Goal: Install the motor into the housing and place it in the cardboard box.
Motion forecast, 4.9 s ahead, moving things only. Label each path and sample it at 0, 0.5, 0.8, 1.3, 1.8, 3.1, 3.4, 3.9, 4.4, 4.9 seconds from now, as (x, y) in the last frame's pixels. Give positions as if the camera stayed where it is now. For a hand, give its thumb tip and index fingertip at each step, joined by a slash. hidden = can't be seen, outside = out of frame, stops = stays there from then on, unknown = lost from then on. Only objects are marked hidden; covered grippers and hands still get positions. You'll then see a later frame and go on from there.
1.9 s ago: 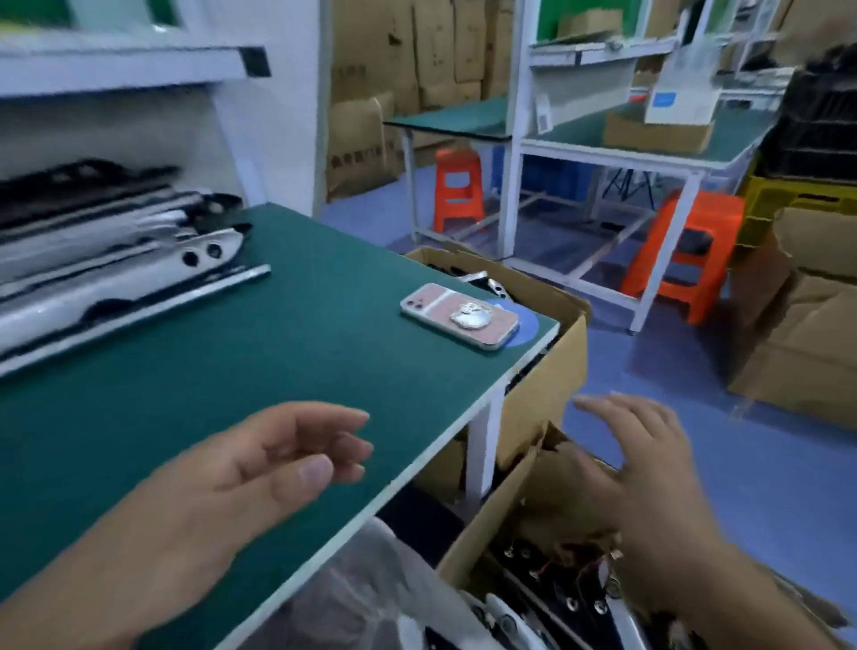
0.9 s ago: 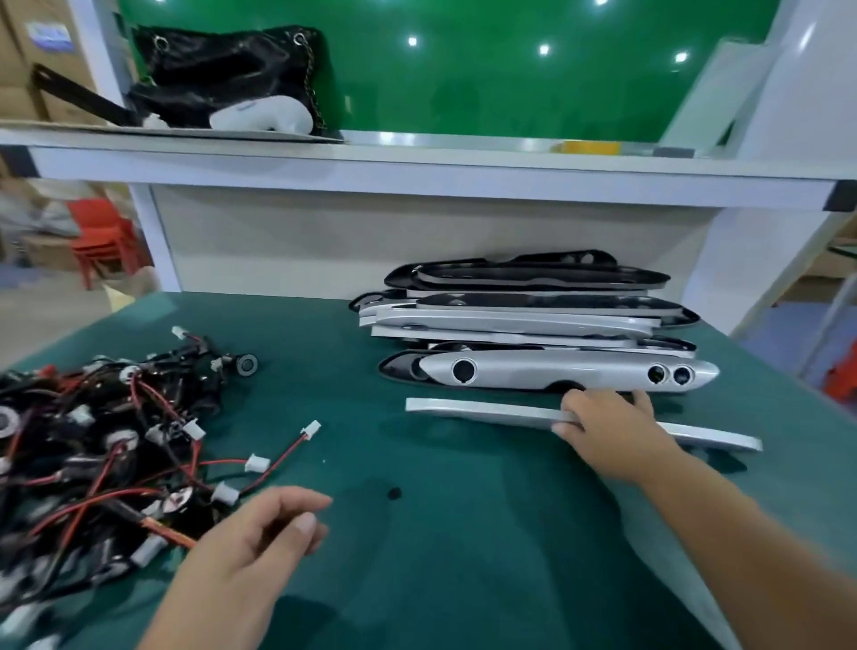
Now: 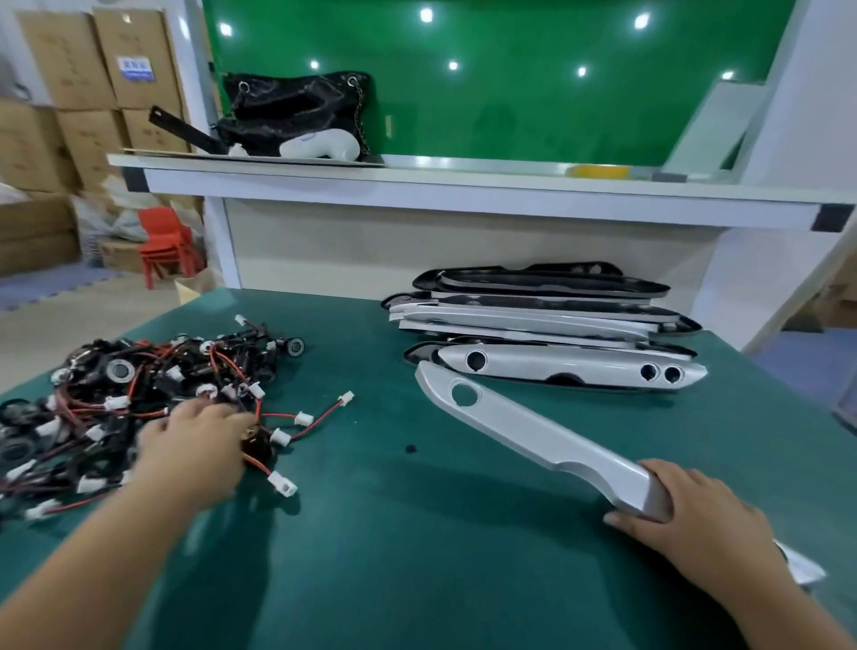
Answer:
long silver plastic housing: (603, 466) (604, 471) (583, 477) (589, 476) (591, 476) (576, 469) (577, 465) (567, 441) (556, 448) (570, 446)
black wired motor with brass face: hidden hidden (270, 413) (339, 318) (381, 367) (422, 393) (414, 409) (428, 373) (425, 392) (434, 396)
left hand: (228, 433)/(262, 395) (260, 430)/(268, 407) (277, 427)/(271, 414) (361, 340)/(362, 313) (380, 380)/(399, 355) (428, 388)/(429, 375) (411, 379)/(366, 342) (414, 420)/(421, 379) (411, 380)/(409, 365) (422, 381)/(424, 365)
right hand: (601, 499)/(627, 452) (600, 501)/(625, 458) (584, 508)/(609, 464) (586, 504)/(614, 461) (584, 502)/(619, 453) (573, 502)/(599, 448) (572, 506)/(610, 455) (580, 502)/(613, 451) (563, 502)/(588, 429) (431, 407)/(435, 368)

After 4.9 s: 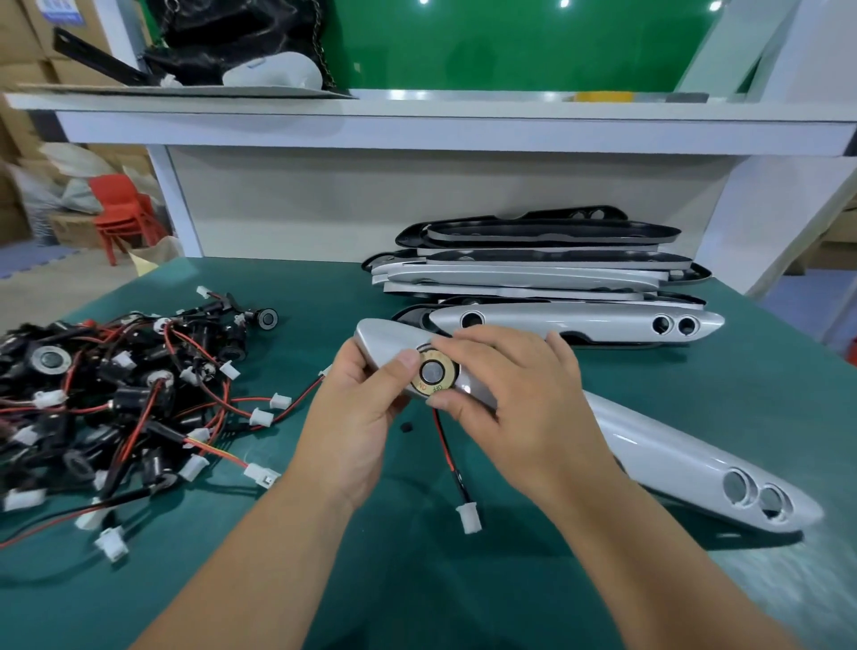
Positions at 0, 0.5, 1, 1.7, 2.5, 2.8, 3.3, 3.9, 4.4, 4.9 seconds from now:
long silver plastic housing: (600, 422) (603, 427) (614, 434) (629, 437) (646, 440) (652, 443) (647, 445) (588, 427) hidden hidden
black wired motor with brass face: (431, 371) (446, 374) (453, 382) (459, 385) (478, 388) (486, 397) (480, 394) (423, 390) hidden hidden
left hand: (415, 354)/(416, 334) (438, 368)/(426, 345) (445, 373)/(440, 359) (416, 358)/(436, 367) (432, 362)/(451, 365) (462, 378)/(463, 371) (477, 397)/(460, 376) (418, 389)/(385, 356) unknown
right hand: (429, 386)/(430, 337) (464, 388)/(483, 367) (454, 388)/(520, 401) (447, 408)/(503, 386) (458, 397)/(507, 394) (490, 368)/(527, 403) (480, 405)/(500, 391) (645, 492)/(674, 429) unknown

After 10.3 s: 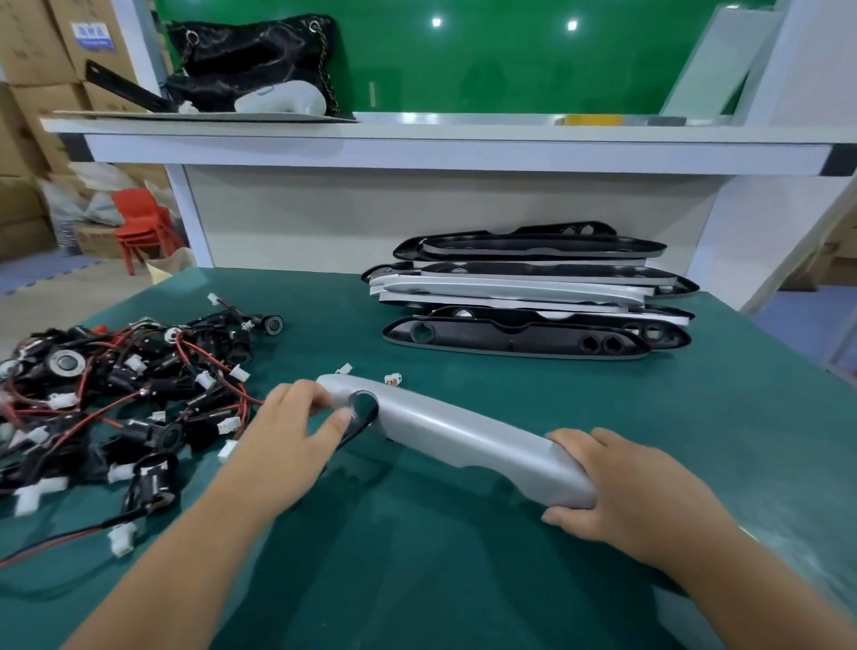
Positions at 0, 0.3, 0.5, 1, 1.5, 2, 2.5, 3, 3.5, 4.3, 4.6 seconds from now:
long silver plastic housing: (516, 456) (505, 459) (511, 438) (524, 432) (524, 437) (552, 438) (545, 431) (518, 409) (494, 405) (542, 412) (557, 419)
black wired motor with brass face: (315, 453) (305, 470) (334, 413) (372, 380) (371, 377) (420, 394) (415, 388) (408, 381) (407, 374) (427, 391) (421, 393)
left hand: (345, 406)/(334, 397) (323, 497)/(320, 435) (353, 442)/(321, 396) (380, 376)/(333, 326) (365, 356)/(371, 341) (367, 368)/(402, 367) (363, 363)/(404, 364) (361, 354)/(402, 381) (357, 361)/(398, 343) (404, 385)/(403, 356) (414, 394)/(406, 359)
right hand: (538, 510)/(541, 439) (537, 520)/(536, 443) (543, 512)/(543, 436) (569, 521)/(565, 452) (578, 524)/(560, 446) (429, 437)/(442, 367) (405, 409)/(418, 368) (383, 396)/(408, 353) (417, 407)/(397, 332) (416, 416)/(408, 361) (406, 419)/(407, 347)

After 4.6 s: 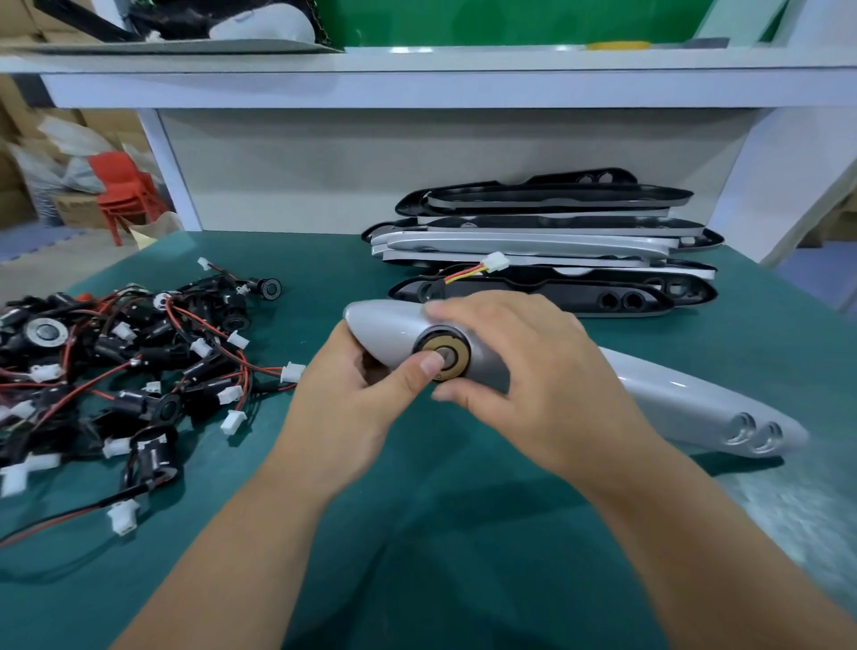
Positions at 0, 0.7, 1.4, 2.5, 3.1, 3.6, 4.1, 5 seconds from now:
long silver plastic housing: (603, 379) (612, 386) (631, 393) (518, 408) hidden hidden hidden hidden
black wired motor with brass face: (443, 355) (441, 354) (459, 360) (333, 386) hidden hidden hidden hidden
left hand: (436, 356)/(423, 318) (416, 331)/(423, 319) (459, 380)/(441, 332) (341, 375)/(300, 349) unknown
right hand: (427, 384)/(426, 303) (441, 352)/(485, 342) (466, 335)/(508, 363) (603, 466)/(625, 391) unknown

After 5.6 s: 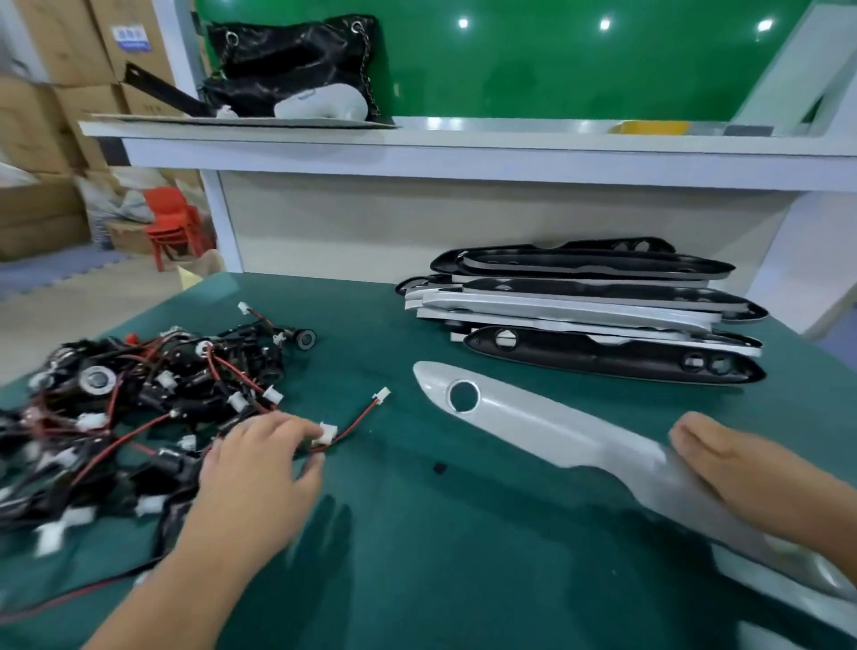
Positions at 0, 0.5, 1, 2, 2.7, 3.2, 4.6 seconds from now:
long silver plastic housing: (629, 460) (667, 492) hidden hidden (589, 472) (594, 488) (671, 521)
black wired motor with silver face: hidden hidden hidden hidden (395, 393) (429, 420) (490, 448)
left hand: (319, 448)/(326, 423) (204, 473)/(219, 436) unknown
right hand: (667, 428)/(678, 456) (690, 572)/(698, 487) unknown

